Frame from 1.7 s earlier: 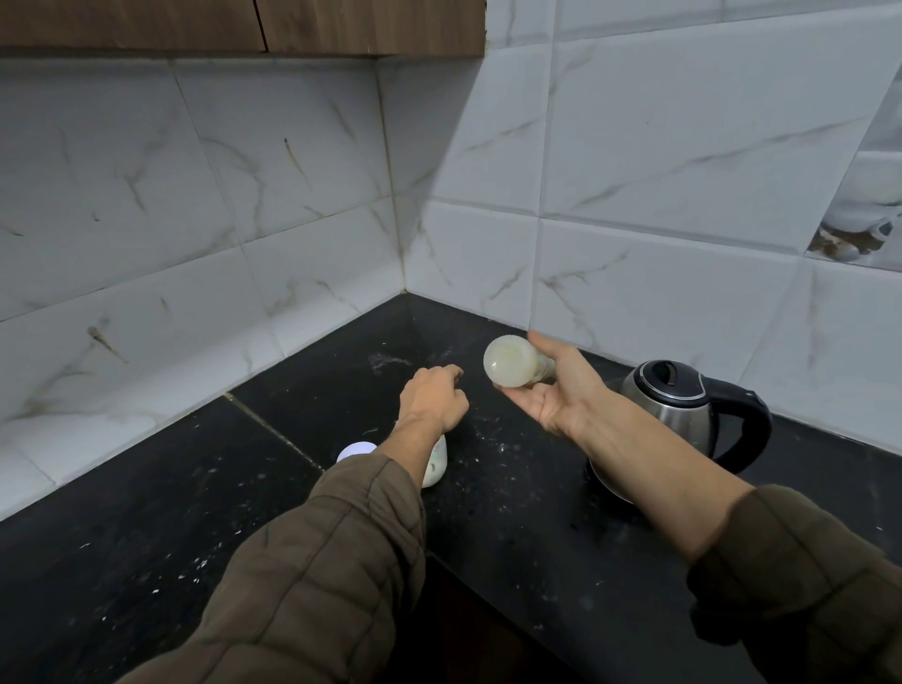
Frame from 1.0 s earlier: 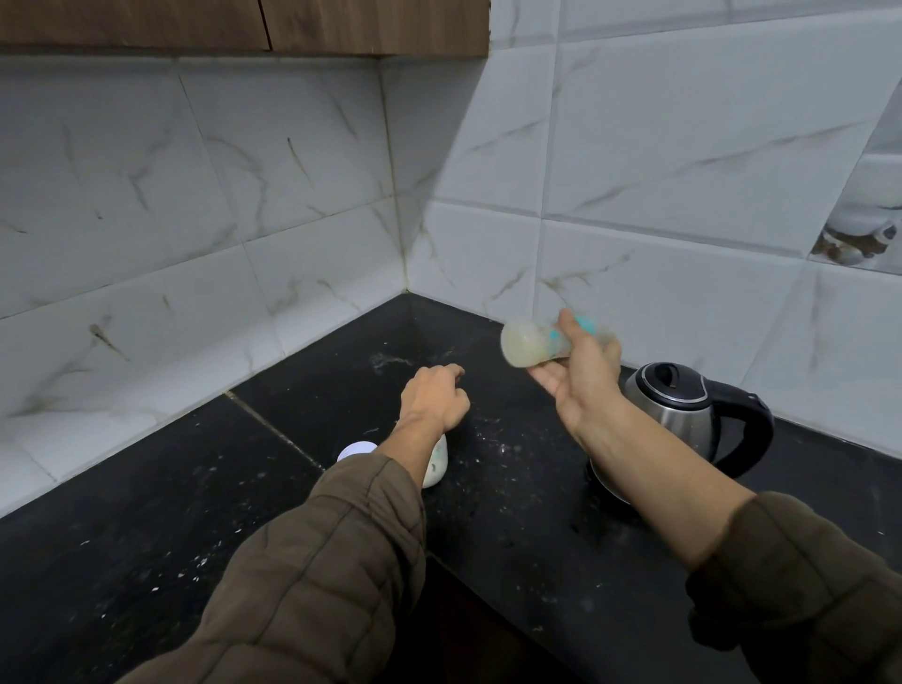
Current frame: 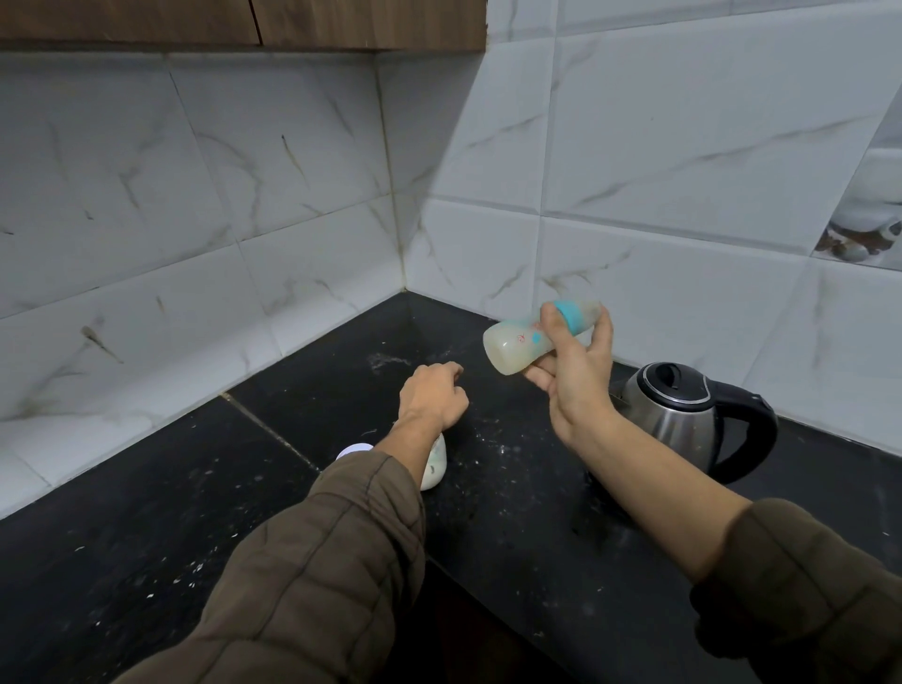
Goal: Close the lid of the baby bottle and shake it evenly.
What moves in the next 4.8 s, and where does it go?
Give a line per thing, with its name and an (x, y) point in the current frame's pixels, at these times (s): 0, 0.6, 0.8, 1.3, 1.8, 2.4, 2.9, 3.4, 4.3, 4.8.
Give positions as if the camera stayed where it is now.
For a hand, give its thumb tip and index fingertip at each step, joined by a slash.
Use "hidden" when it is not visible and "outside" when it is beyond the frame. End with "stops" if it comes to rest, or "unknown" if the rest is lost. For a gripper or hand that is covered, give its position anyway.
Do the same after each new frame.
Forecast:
baby bottle with turquoise collar: (540, 336) (533, 347) (510, 359) (509, 364) (507, 355) (541, 342) (523, 353) (513, 361) (516, 358) (528, 344)
right hand: (534, 315)/(581, 299) (527, 327)/(568, 309) (515, 336)/(556, 305) (507, 345)/(548, 309) (509, 332)/(559, 300) (542, 319)/(591, 311) (529, 325)/(543, 328) (526, 332)/(512, 350) (526, 327)/(512, 342) (538, 317)/(558, 314)

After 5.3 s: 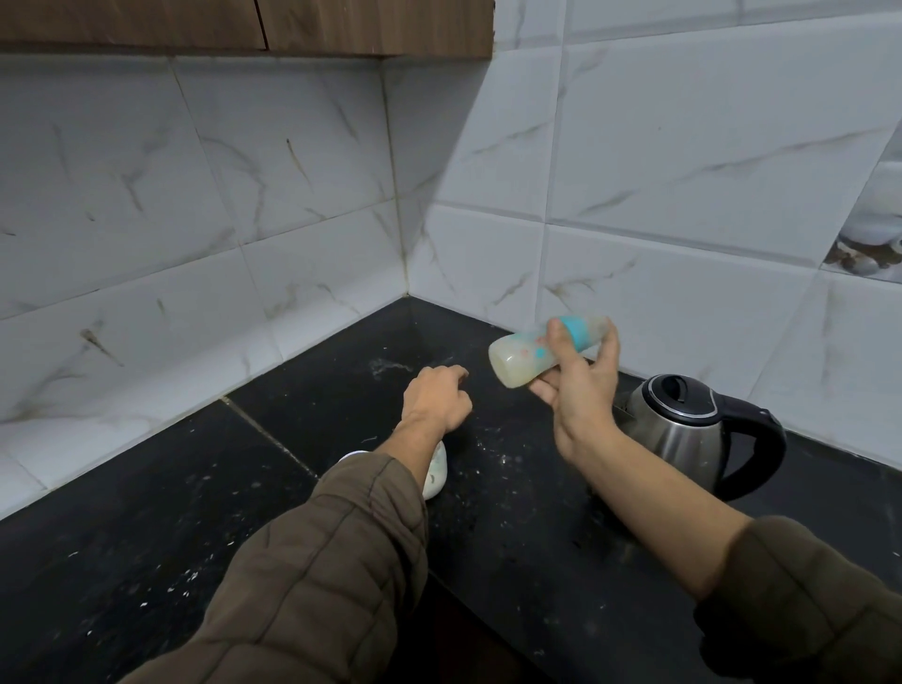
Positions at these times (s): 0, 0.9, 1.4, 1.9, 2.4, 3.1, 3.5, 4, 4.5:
baby bottle with turquoise collar: (544, 348) (529, 369) (542, 351) (548, 354) (524, 361) (503, 387) (500, 390) (509, 383) (510, 383)
left hand: (454, 392)/(461, 373) (464, 394)/(468, 377) (461, 396)/(469, 379) (458, 399)/(465, 379) (461, 399)/(467, 383) (463, 395)/(462, 385) (465, 396)/(465, 391) (470, 399)/(465, 389) (459, 397)/(461, 383)
right hand: (544, 327)/(589, 315) (541, 343)/(575, 329) (552, 325)/(581, 323) (557, 330)/(585, 332) (542, 332)/(529, 346) (515, 340)/(497, 355) (513, 344)/(505, 345) (508, 363)/(541, 323) (520, 351)/(539, 328)

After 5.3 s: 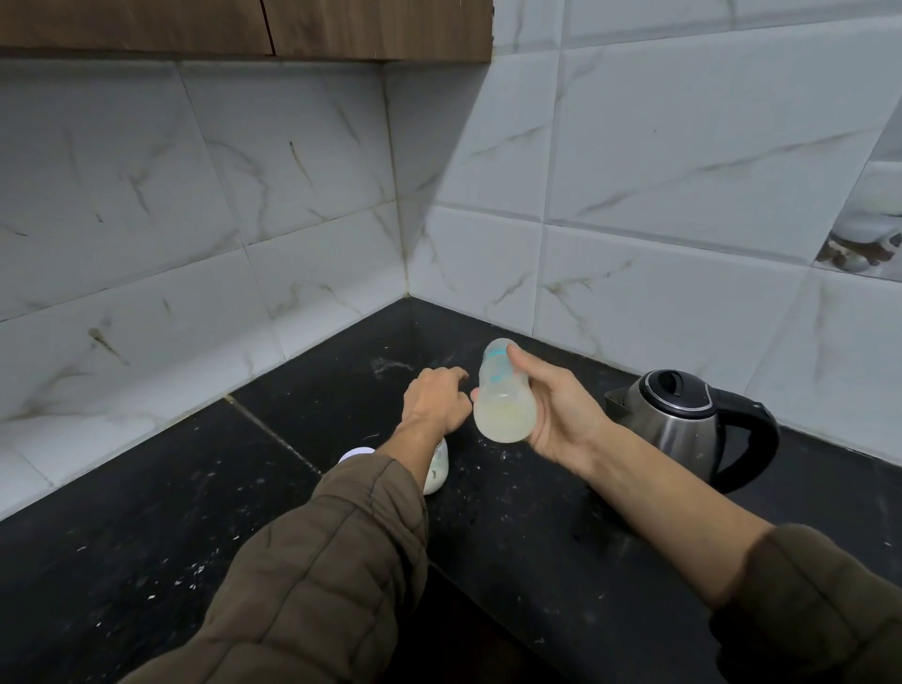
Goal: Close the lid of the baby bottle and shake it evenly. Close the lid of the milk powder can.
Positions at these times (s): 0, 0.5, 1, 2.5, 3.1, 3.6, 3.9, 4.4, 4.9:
baby bottle with turquoise collar: (503, 394) (513, 375) (519, 379) (521, 368) (513, 381) (518, 400) (513, 437) (513, 469) (509, 460)
left hand: (460, 395)/(462, 382) (454, 393)/(461, 378) (457, 397)/(465, 378) (461, 393)/(465, 379) (462, 392)/(465, 372) (460, 398)/(467, 375) (456, 409)/(464, 388) (446, 416)/(456, 395) (428, 396)/(439, 376)
right hand: (510, 347)/(489, 366) (522, 340)/(507, 356) (522, 352)/(506, 370) (529, 340)/(544, 328) (520, 352)/(528, 336) (497, 411)/(527, 369) (495, 451)/(522, 409) (499, 486)/(519, 444) (490, 428)/(543, 369)

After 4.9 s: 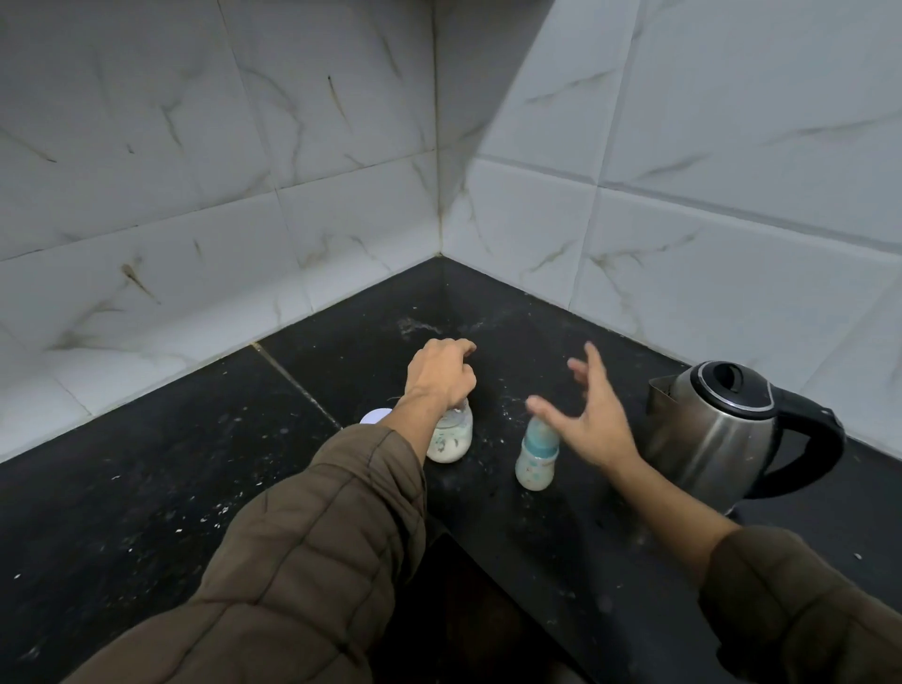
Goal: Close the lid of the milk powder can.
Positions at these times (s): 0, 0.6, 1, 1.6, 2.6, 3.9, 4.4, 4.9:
round lavender jar lid: (376, 419) (376, 419) (378, 428) (396, 335) (440, 397) stops
left hand: (457, 365)/(469, 344) (347, 354)/(354, 336) (336, 370)/(342, 352) (356, 368)/(363, 349) (455, 443)/(431, 412) stops
right hand: (523, 406)/(585, 348) (381, 404)/(377, 370) (383, 447)/(361, 409) (380, 353)/(399, 321) (430, 417)/(462, 403) (424, 415)/(454, 386) (422, 409)/(459, 392) (421, 407)/(449, 386)

